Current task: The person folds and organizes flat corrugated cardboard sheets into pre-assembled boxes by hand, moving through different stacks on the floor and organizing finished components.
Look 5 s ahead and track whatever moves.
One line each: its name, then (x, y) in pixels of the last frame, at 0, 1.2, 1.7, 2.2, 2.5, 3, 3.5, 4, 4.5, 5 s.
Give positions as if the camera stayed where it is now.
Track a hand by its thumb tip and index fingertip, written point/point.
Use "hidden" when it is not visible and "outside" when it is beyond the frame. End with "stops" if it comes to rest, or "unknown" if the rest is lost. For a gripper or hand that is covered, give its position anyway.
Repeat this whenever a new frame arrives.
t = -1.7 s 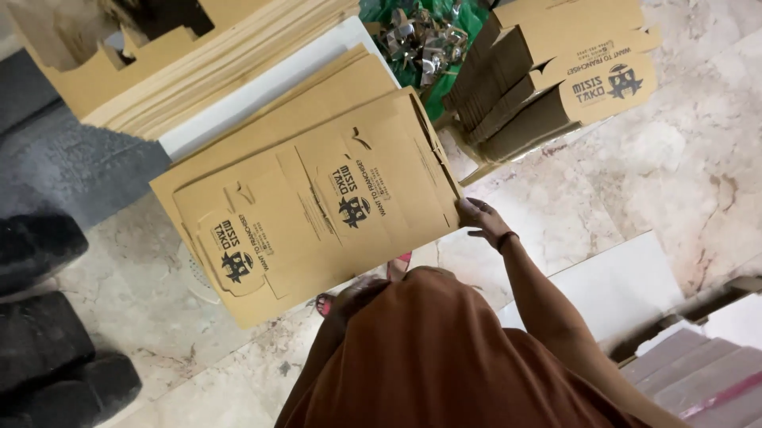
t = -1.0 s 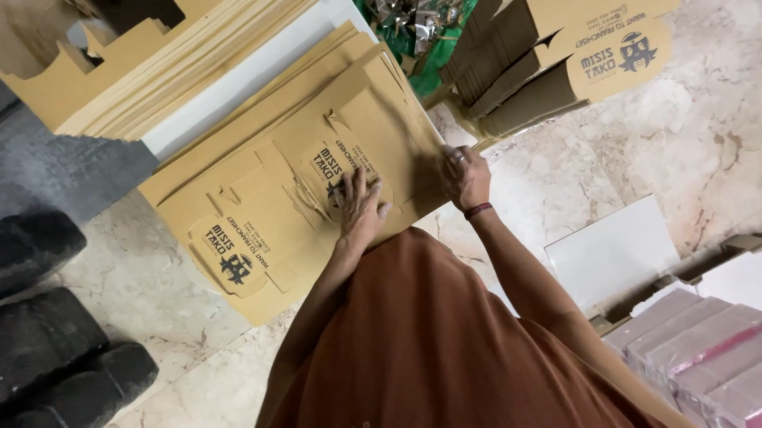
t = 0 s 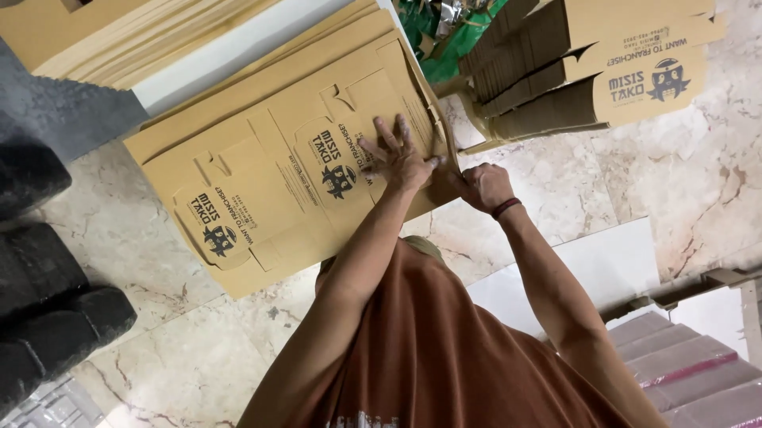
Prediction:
large die-cut cardboard sheet frame: (298, 164) (332, 175) (330, 175) (317, 168) (315, 160) (304, 160) (319, 167) (326, 168) (329, 161) (318, 157)
printed cardboard box blank: (363, 133) (394, 148) (395, 148) (374, 132) (371, 119) (361, 115) (373, 125) (377, 133) (377, 134) (384, 127)
printed cardboard box blank: (240, 200) (268, 216) (272, 209) (257, 202) (264, 197) (256, 205) (258, 210) (264, 201) (265, 204) (265, 208)
left hand: (437, 160)/(398, 117) (393, 206)/(425, 167) (383, 193)/(425, 158) (379, 177)/(409, 170) (370, 176)/(404, 168) (375, 182)/(395, 153) (359, 173)/(395, 155) (319, 176)/(372, 149) (345, 183)/(371, 152) (448, 194)/(436, 142)
right hand: (450, 181)/(466, 188) (419, 205)/(410, 204) (409, 200)/(411, 210) (396, 185)/(394, 200) (391, 187)/(393, 203) (381, 185)/(396, 197) (382, 191)/(390, 182) (357, 220)/(356, 212) (403, 196)/(399, 203) (468, 139)/(469, 142)

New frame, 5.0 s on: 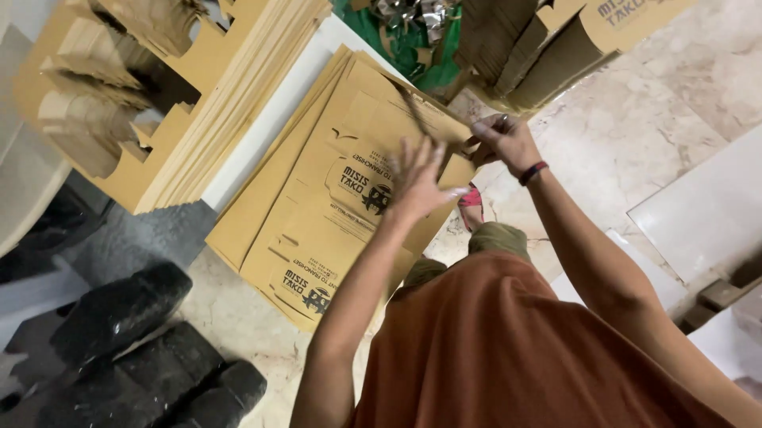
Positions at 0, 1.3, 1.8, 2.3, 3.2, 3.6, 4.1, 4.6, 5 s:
large die-cut cardboard sheet frame: (351, 196) (336, 204) (324, 223) (322, 209) (352, 198) (352, 198) (352, 198) (352, 198) (359, 213)
printed cardboard box blank: (387, 149) (391, 128) (402, 140) (431, 126) outside outside outside outside outside
printed cardboard box blank: (319, 256) (317, 253) (313, 266) (312, 258) (322, 261) (322, 261) (322, 261) (322, 261) (322, 272)
left hand: (467, 186)/(439, 142) (431, 186)/(416, 198) (410, 222)/(385, 224) (419, 213)/(397, 219) (591, 17)/(582, 10) outside (529, 45)/(517, 42) (479, 166)/(457, 162) (366, 310)/(364, 305)
right hand: (468, 126)/(472, 129) (425, 128)/(455, 125) (432, 129)/(450, 122) (477, 117)/(497, 109) outside outside outside outside (449, 204)/(431, 195)

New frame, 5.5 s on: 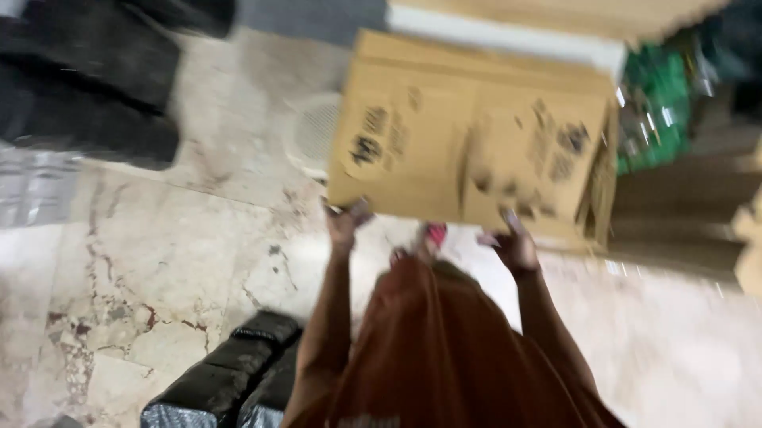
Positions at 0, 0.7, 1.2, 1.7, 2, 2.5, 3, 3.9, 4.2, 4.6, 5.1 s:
large die-cut cardboard sheet frame: (474, 152) (465, 130) (477, 111) (464, 120) (462, 114) (468, 134) (473, 133) (454, 138) (436, 133) (426, 125) (438, 125)
printed cardboard box blank: (402, 140) (408, 121) (424, 106) (407, 118) (405, 117) (409, 124) (418, 124) (391, 118) (380, 122) (384, 109) (390, 115)
left hand: (336, 196)/(336, 199) (450, 182)/(419, 134) (438, 182)/(418, 142) (349, 113)/(313, 102) (338, 165)/(324, 154) (337, 195)/(342, 213) (353, 194)/(360, 205) (314, 179)/(316, 177) (314, 183)/(310, 185) (384, 156)/(378, 108) (430, 178)/(408, 117)
right hand: (507, 215)/(502, 211) (568, 215)/(559, 215) (608, 192)/(608, 197) (500, 213)/(498, 225) (506, 211)/(497, 220) (582, 219)/(574, 225) (589, 217)/(577, 221) (548, 233)/(541, 245) (467, 224)/(446, 229) (436, 191)/(428, 196) (432, 172)/(412, 199)

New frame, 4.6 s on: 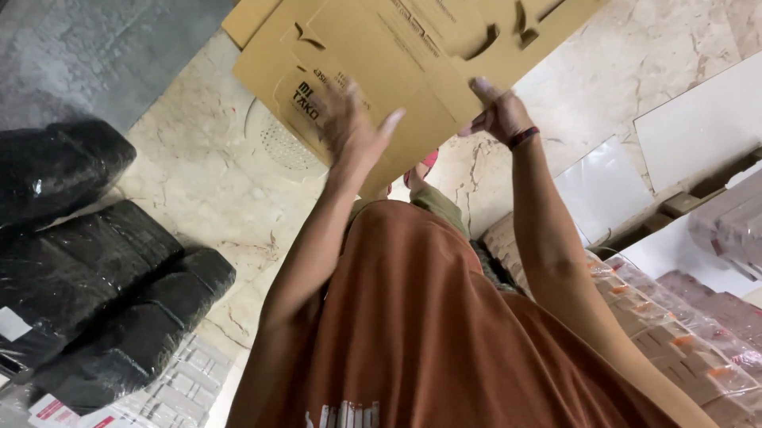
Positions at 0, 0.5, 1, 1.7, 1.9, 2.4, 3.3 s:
large die-cut cardboard sheet frame: (417, 42) (416, 33) (411, 30) (416, 43) (415, 43) (421, 13) (427, 11)
printed cardboard box blank: (363, 77) (365, 80) (364, 72) (373, 96) (371, 97) (367, 78) (368, 85)
left hand: (401, 112)/(343, 79) (446, 76)/(369, 49) (398, 120)/(395, 62) (410, 141)/(432, 85) (410, 142)/(438, 86) (400, 124)/(422, 94) (372, 86)/(367, 61)
right hand: (474, 82)/(464, 93) (468, 76)/(471, 118) (451, 118)/(435, 149) (415, 144)/(419, 161) (418, 142)/(412, 145) (413, 134)/(411, 131) (416, 133)/(422, 157)

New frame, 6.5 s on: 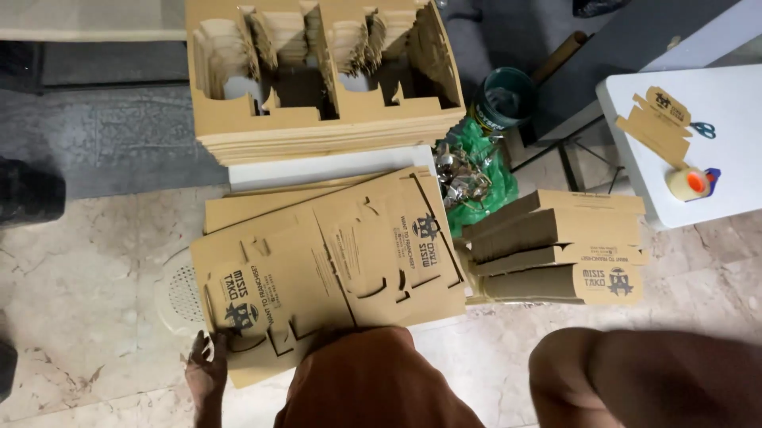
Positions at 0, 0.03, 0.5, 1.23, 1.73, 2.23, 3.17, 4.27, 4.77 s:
large die-cut cardboard sheet frame: (331, 271) (331, 272) (332, 273) (339, 268) (347, 248) (338, 243) (335, 267) (376, 238) (363, 82)
printed cardboard box blank: (272, 291) (271, 292) (268, 294) (270, 294) (282, 278) (276, 279) stops
left hand: (223, 340)/(205, 333) (221, 340)/(194, 334) (218, 350)/(206, 360) (219, 345)/(195, 366) (219, 330)/(212, 323) (222, 319)/(219, 316) (209, 335)/(208, 344) (151, 213)/(154, 209) (97, 20)/(105, 45)
right hand: (674, 63)/outside (674, 63)/outside (442, 256)/(455, 256) (447, 252)/(460, 250) unknown

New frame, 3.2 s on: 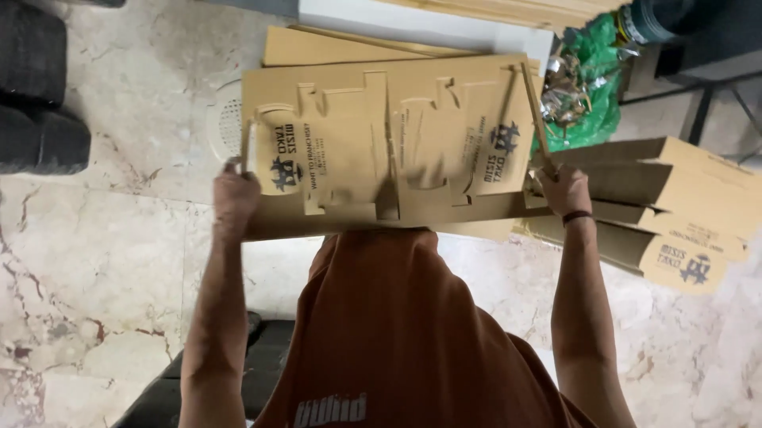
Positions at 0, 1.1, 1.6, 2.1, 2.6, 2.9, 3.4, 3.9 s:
large die-cut cardboard sheet frame: (391, 149) (457, 132) outside outside outside outside outside hidden
printed cardboard box blank: (321, 152) (321, 152) (321, 152) (321, 152) (321, 152) (321, 152) (332, 145) (327, 137)
left hand: (255, 178)/(252, 185) (208, 16)/(212, 11) outside outside outside outside (293, 155)/(244, 127) (307, 147)/(278, 106)
right hand: (540, 173)/(550, 185) outside unknown

